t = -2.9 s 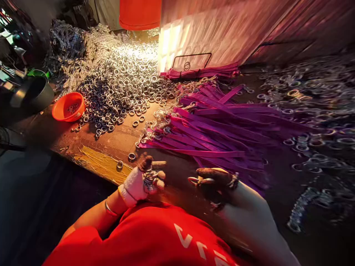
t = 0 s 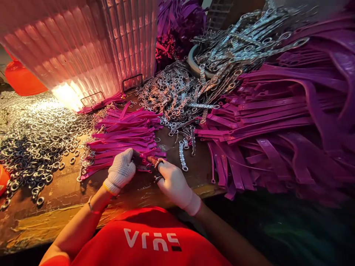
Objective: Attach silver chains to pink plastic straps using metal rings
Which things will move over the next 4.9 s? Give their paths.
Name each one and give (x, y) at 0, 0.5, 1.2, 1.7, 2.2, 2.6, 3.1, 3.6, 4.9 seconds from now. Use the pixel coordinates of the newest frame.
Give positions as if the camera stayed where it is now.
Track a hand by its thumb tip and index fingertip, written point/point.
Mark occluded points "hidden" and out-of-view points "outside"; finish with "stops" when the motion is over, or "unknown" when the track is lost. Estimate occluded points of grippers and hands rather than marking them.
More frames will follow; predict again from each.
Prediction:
handful of metal rings: hidden hidden hidden hidden (131, 194) (138, 191) (130, 198) hidden hidden
pink plastic strap: (114, 163) (106, 178) (111, 175) (126, 185) (105, 179) (104, 176) stops
silver chain: (183, 155) (183, 155) (183, 155) (183, 155) (178, 154) (145, 181) (145, 182) hidden hidden
silver chain: hidden hidden (149, 179) (162, 186) (157, 183) (156, 184) (154, 185) stops
left hand: (138, 158)/(138, 159) (136, 180)/(138, 183) (143, 184)/(144, 190) (129, 176)/(131, 180) (139, 178)/(144, 177) (145, 178)/(151, 183) (142, 182)/(146, 182) (133, 176)/(138, 172) (146, 176)/(152, 173)
right hand: (159, 174)/(152, 174) (151, 181)/(147, 183) (153, 188)/(152, 186) (167, 174)/(170, 172) (178, 162)/(175, 157) (150, 185)/(136, 180) (143, 178)/(145, 170) (148, 177)/(148, 171) (161, 177)/(153, 172)

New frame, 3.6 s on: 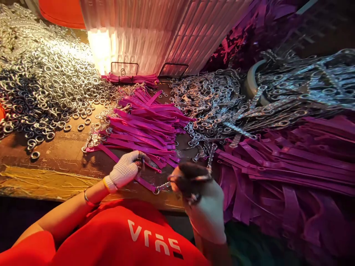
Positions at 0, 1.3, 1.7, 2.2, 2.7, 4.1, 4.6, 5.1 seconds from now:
handful of metal rings: hidden hidden (132, 178) hidden hidden (127, 181) (135, 182) (143, 182)
pink plastic strap: (139, 156) (137, 153) (132, 152) (131, 152) (133, 151) (142, 176) (119, 157) (119, 157)
silver chain: hidden hidden (190, 178) (186, 176) (191, 177) (182, 175) stops
left hand: (145, 166)/(151, 164) (154, 169)/(158, 169) (150, 165)/(146, 169) (152, 167)/(145, 172) (146, 171)/(146, 171) (143, 172)/(147, 170) (149, 176)/(153, 166) (157, 169)/(153, 173)
right hand: (170, 175)/(169, 169) (170, 177)/(163, 169) (160, 180)/(154, 180) (157, 180)/(151, 179) (153, 170)/(150, 166) (190, 154)/(183, 148) (154, 176)/(147, 164) (156, 187)/(153, 180)

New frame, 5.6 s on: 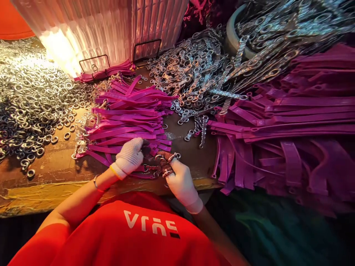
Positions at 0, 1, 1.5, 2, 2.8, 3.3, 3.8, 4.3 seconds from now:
handful of metal rings: hidden hidden hidden (126, 175) (131, 178) (135, 180) hidden hidden
pink plastic strap: (114, 150) (112, 155) (110, 152) (106, 155) (110, 151) stops
pink plastic strap: hidden hidden hidden hidden hidden (127, 147) (119, 144) (115, 144)
silver chain: (204, 132) (204, 132) (204, 132) (199, 126) (146, 172) (150, 172) (165, 158) (151, 161)
left hand: (144, 149)/(147, 147) (138, 165)/(140, 170) (138, 160)/(143, 161) (137, 162)/(141, 159) (143, 169)/(139, 172) (148, 165)/(143, 170) (135, 152)/(140, 149) (145, 157)/(142, 161)
right hand: (163, 164)/(154, 156) (151, 169)/(148, 164) (170, 156)/(171, 154) (201, 128)/(200, 125) (151, 174)/(147, 171) (152, 178)/(151, 175) (166, 161)/(160, 158) (158, 167)/(151, 166)

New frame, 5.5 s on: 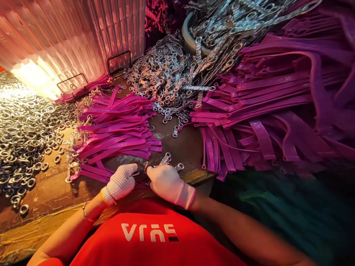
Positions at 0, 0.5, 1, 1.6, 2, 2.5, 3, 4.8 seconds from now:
handful of metal rings: hidden (128, 178) (132, 186) hidden hidden hidden hidden hidden
pink plastic strap: hidden hidden hidden hidden (113, 154) (113, 154) (113, 152) (107, 168)
silver chain: (145, 170) (180, 165) stops
left hand: (134, 177)/(139, 178) (134, 163)/(142, 164) (142, 172)/(144, 179) (140, 171)/(142, 167) (140, 168)/(137, 174) (140, 157)/(135, 161) (142, 152)/(144, 152) (139, 175)/(139, 178)
right hand: (152, 177)/(150, 175) (180, 108)/(177, 112) (144, 164)/(134, 159) (141, 170)/(135, 160) (148, 177)/(146, 177) (151, 165)/(144, 159) (154, 162)/(151, 164) (148, 176)/(146, 173)

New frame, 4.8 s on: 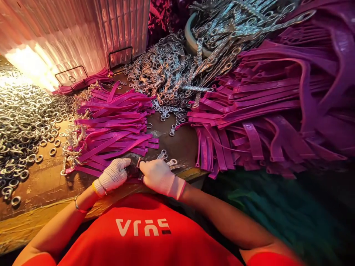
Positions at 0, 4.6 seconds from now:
bunch of silver chains: (236, 26) (228, 10)
right hand: (144, 171)/(142, 168) (222, 19)/(228, 6)

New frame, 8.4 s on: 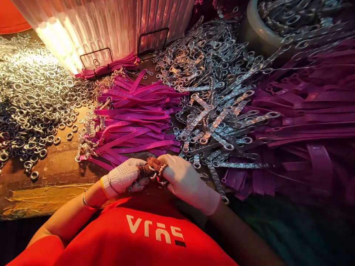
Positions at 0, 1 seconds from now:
left hand: (156, 170)/(147, 180) (162, 145)/(167, 141)
right hand: (167, 175)/(154, 168) (182, 172)/(175, 171)

